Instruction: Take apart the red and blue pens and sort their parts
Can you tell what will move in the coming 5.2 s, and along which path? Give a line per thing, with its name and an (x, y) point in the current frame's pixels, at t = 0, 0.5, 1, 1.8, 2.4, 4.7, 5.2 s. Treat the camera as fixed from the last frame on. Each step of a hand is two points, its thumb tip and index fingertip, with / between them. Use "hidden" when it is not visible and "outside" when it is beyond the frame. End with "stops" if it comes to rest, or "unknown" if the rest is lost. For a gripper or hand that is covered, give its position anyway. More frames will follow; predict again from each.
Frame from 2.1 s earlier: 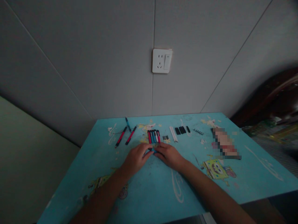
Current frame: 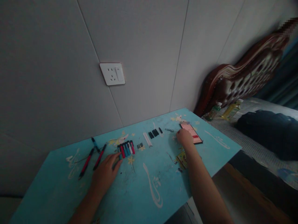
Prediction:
red pen barrel: (99, 159) (99, 158) (96, 154) (127, 161) (126, 159) hidden hidden
left hand: (121, 161)/(121, 154) (99, 161)/(98, 158) (96, 160)/(97, 157) (122, 167)/(125, 164) (121, 166)/(123, 162) unknown
right hand: (180, 134)/(180, 135) (170, 130)/(168, 129) (150, 143)/(147, 141) (141, 153)/(141, 154) (141, 151)/(140, 151) (196, 124)/(194, 130) (196, 123)/(193, 123)

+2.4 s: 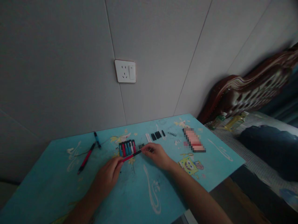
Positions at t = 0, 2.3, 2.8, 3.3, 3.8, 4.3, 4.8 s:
red pen barrel: (128, 158) hidden hidden (136, 158) (134, 160) (129, 158) (132, 164)
right hand: (143, 152)/(142, 151) (201, 131)/(197, 136) (200, 130)/(197, 129) (181, 135)/(181, 136) (183, 136)/(179, 131) (138, 151)/(139, 157) (139, 163)/(140, 163)

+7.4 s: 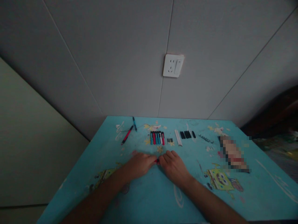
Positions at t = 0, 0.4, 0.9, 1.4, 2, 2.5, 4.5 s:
left hand: (154, 162)/(153, 165) (154, 158)/(154, 156) (156, 164)/(149, 165) (153, 156)/(150, 158) (152, 161)/(150, 162) (155, 159)/(151, 161) (155, 155)/(158, 155)
right hand: (160, 162)/(163, 165) (160, 157)/(160, 161) (161, 162)/(163, 167) (160, 158)/(158, 158) (163, 164)/(163, 167) (162, 160)/(164, 161) (163, 157)/(162, 167)

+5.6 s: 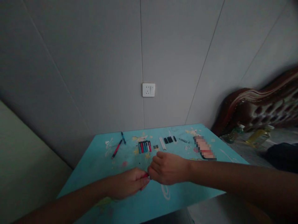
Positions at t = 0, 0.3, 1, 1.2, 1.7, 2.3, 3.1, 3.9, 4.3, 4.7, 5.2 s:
red pen barrel: (146, 177) (144, 168) (142, 154) (144, 151) (142, 156) (141, 156) (140, 159) hidden hidden hidden hidden
black pen grip section: hidden hidden hidden hidden (146, 153) (144, 151) (150, 151) (166, 137) (172, 136) stops
right hand: (152, 173)/(155, 173) (151, 172)/(151, 181) (147, 150)/(146, 149) (148, 151)/(149, 149) (148, 156)/(147, 152) (147, 156)/(147, 153) (150, 155)/(147, 153) (169, 140)/(168, 138) (174, 137)/(174, 137) (175, 140)/(174, 138) (175, 143)/(175, 140)

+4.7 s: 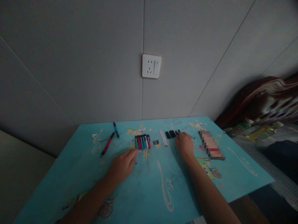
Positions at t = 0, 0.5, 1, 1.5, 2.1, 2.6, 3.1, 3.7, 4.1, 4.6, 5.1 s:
white pen refill: (139, 151) (139, 152) (139, 152) (140, 151) (139, 151) (142, 156) (141, 150) (142, 151) (144, 158) (146, 155) (166, 144)
left hand: (135, 156)/(139, 151) (135, 157)/(139, 152) (135, 157)/(139, 153) (135, 156)/(140, 153) (136, 156)/(140, 153) (137, 159)/(140, 158) (135, 155)/(137, 154) (135, 156)/(138, 154) (139, 160)/(142, 158) (138, 160)/(143, 154) (134, 154)/(139, 146)
right hand: (179, 136)/(178, 133) (179, 138)/(179, 135) (179, 138)/(179, 133) (180, 137)/(178, 131) (180, 137)/(176, 130) (145, 159)/(143, 156) (166, 141)/(163, 137) (165, 141)/(163, 140) (150, 160)/(147, 157) (152, 157)/(149, 156) (163, 144)/(163, 144)

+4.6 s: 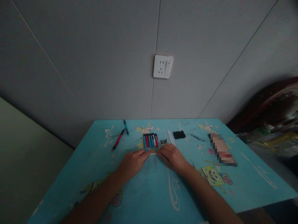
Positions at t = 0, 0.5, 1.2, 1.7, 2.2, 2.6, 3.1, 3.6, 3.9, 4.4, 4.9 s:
red pen barrel: hidden hidden hidden hidden (139, 150) (139, 150) (141, 150) (156, 153) (157, 154) (161, 147) (163, 146)
white pen refill: (154, 154) (174, 144) (173, 138) stops
left hand: (146, 157)/(151, 153) (143, 151)/(148, 144) (141, 150)/(146, 143) (141, 149)/(145, 143) (140, 148)/(143, 143) (141, 148)/(144, 144) (142, 147)/(144, 144) (151, 155)/(153, 152) (156, 160)/(159, 157) (155, 159)/(157, 157) (152, 156)/(155, 155)
right hand: (160, 155)/(157, 155) (171, 144)/(171, 144) (178, 144)/(179, 147) (177, 144)/(178, 145) (177, 144)/(177, 144) (181, 142)/(178, 138) (177, 142)/(175, 137) (158, 156)/(155, 153) (158, 155)/(157, 153) (164, 146)/(161, 145) (165, 149)/(163, 142)

